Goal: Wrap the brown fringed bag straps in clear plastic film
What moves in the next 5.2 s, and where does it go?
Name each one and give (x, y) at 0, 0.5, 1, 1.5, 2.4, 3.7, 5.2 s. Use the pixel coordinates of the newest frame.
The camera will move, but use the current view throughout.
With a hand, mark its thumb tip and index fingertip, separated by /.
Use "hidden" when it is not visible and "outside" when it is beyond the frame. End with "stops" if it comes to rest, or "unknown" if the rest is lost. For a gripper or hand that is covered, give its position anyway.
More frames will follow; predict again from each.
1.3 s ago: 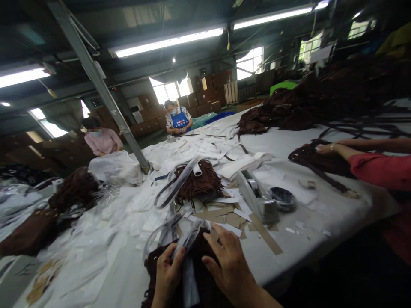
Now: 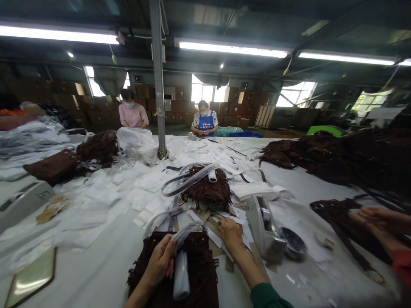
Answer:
small white paper strip: hidden hidden hidden hidden (220, 231) (181, 251) (176, 235)
left hand: (175, 240)/(177, 246) (170, 237)/(172, 245) (167, 236)/(169, 246) (168, 237)/(169, 247) (169, 236)/(171, 244) (168, 239)/(172, 245) (176, 246)/(175, 219)
right hand: (220, 226)/(219, 226) (238, 227)/(235, 230) (236, 244)/(235, 249) (235, 242)/(235, 234) (221, 232)/(226, 234) (179, 242)/(182, 246) (179, 244)/(177, 249)

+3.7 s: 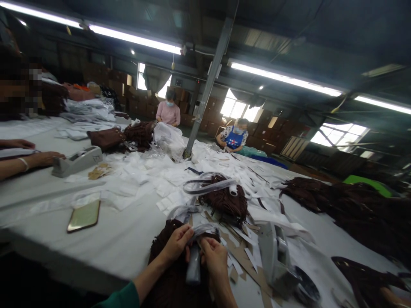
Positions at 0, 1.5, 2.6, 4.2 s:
plastic-wrapped bag strap: (203, 232) (205, 230) (204, 233) (204, 243)
small white paper strip: (200, 245) (202, 228) (201, 232) (202, 240)
left hand: (194, 229)/(193, 236) (201, 237)/(202, 215) (198, 234)/(194, 238) (200, 249)/(200, 249)
right hand: (201, 236)/(200, 241) (205, 236)/(201, 240) (201, 244)/(201, 245) (210, 237)/(203, 240)

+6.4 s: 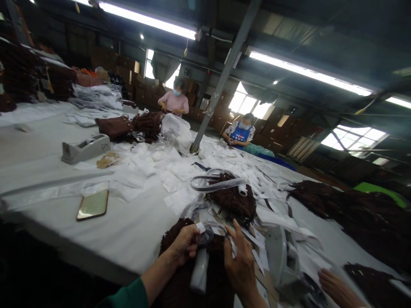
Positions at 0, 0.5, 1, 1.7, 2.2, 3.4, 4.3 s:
small white paper strip: (200, 228) (200, 233) (200, 233) (200, 233) (203, 236) (199, 233) (197, 232)
piece of clear tape: hidden hidden (301, 274) (298, 307) (224, 267) (200, 237) (198, 234)
left hand: (201, 229)/(200, 232) (201, 235)/(198, 238) (201, 234)/(197, 238) (200, 235)/(197, 238) (206, 240)/(203, 239) (197, 225)/(197, 236) (194, 223)/(195, 238)
right hand: (229, 240)/(233, 220) (325, 294)/(314, 294) (309, 278)/(305, 282) (303, 305)/outside (228, 268)/(223, 275) (200, 236)/(198, 244) (200, 234)/(202, 246)

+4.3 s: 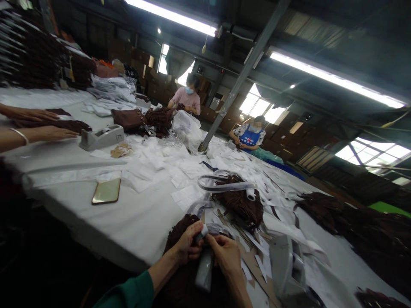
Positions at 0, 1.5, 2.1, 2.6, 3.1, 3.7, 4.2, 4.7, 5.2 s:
plastic-wrapped bag strap: (207, 235) (202, 221) (209, 230) (217, 232) (233, 247) (251, 262) (266, 276) (246, 267) (246, 267)
plastic-wrapped bag strap: (200, 207) (200, 207) (200, 207) (200, 207) (200, 207) (200, 207) (207, 209) (207, 211) (213, 210)
small white paper strip: (204, 230) (203, 223) (204, 227) (211, 232) (227, 244) (242, 255) (255, 263) hidden hidden
left hand: (202, 222)/(202, 236) (199, 215)/(202, 229) (200, 218)/(207, 219) (208, 227)/(210, 222) (218, 240)/(222, 236) (209, 203)/(200, 188) (202, 209)/(203, 203) (200, 212)/(203, 207) (196, 214)/(199, 212)
right hand: (208, 233)/(208, 244) (210, 225)/(203, 209) (204, 231)/(217, 218) (208, 231)/(217, 220) (225, 240)/(233, 231) unknown

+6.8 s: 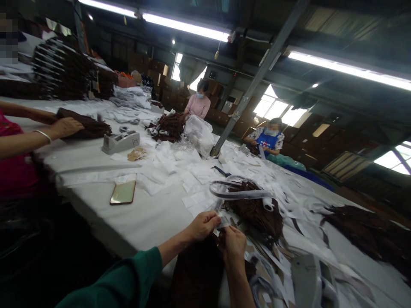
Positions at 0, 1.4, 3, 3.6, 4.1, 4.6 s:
plastic-wrapped bag strap: (222, 222) (224, 226) (230, 243) (234, 241) (236, 236) (237, 239)
left hand: (223, 218)/(217, 226) (221, 222)/(218, 231) (229, 243)/(234, 245) (222, 244)/(223, 241) (223, 237)/(220, 239) (226, 243)/(225, 242)

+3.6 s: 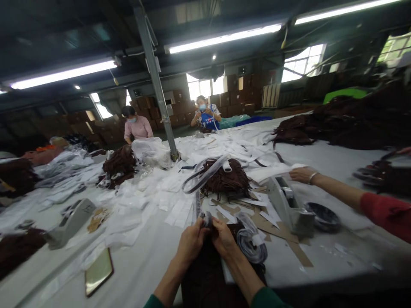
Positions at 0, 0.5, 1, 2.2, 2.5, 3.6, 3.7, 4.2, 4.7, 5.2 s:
plastic-wrapped bag strap: (206, 221) (204, 216) (206, 218) (202, 219) (200, 219) (199, 221) (199, 220) (193, 218) stops
small white paper strip: hidden hidden hidden hidden (222, 208) (233, 198) (241, 190) (205, 219) (200, 217) (201, 220)
left hand: (205, 229)/(206, 226) (202, 224)/(203, 226) (205, 227)/(208, 226) (199, 223)/(201, 222) (198, 222)/(202, 231) (198, 220)/(202, 229) (198, 220)/(202, 229) (191, 218)/(198, 222) (190, 219)/(195, 225) (193, 220)/(198, 225)
right hand: (209, 218)/(207, 216) (210, 218)/(208, 226) (210, 218)/(207, 224) (200, 225)/(201, 220) (226, 203)/(223, 199) (236, 191)/(234, 194) (242, 184)/(240, 185) (206, 211)/(203, 215) (206, 216)/(203, 221) (207, 220)/(204, 225)

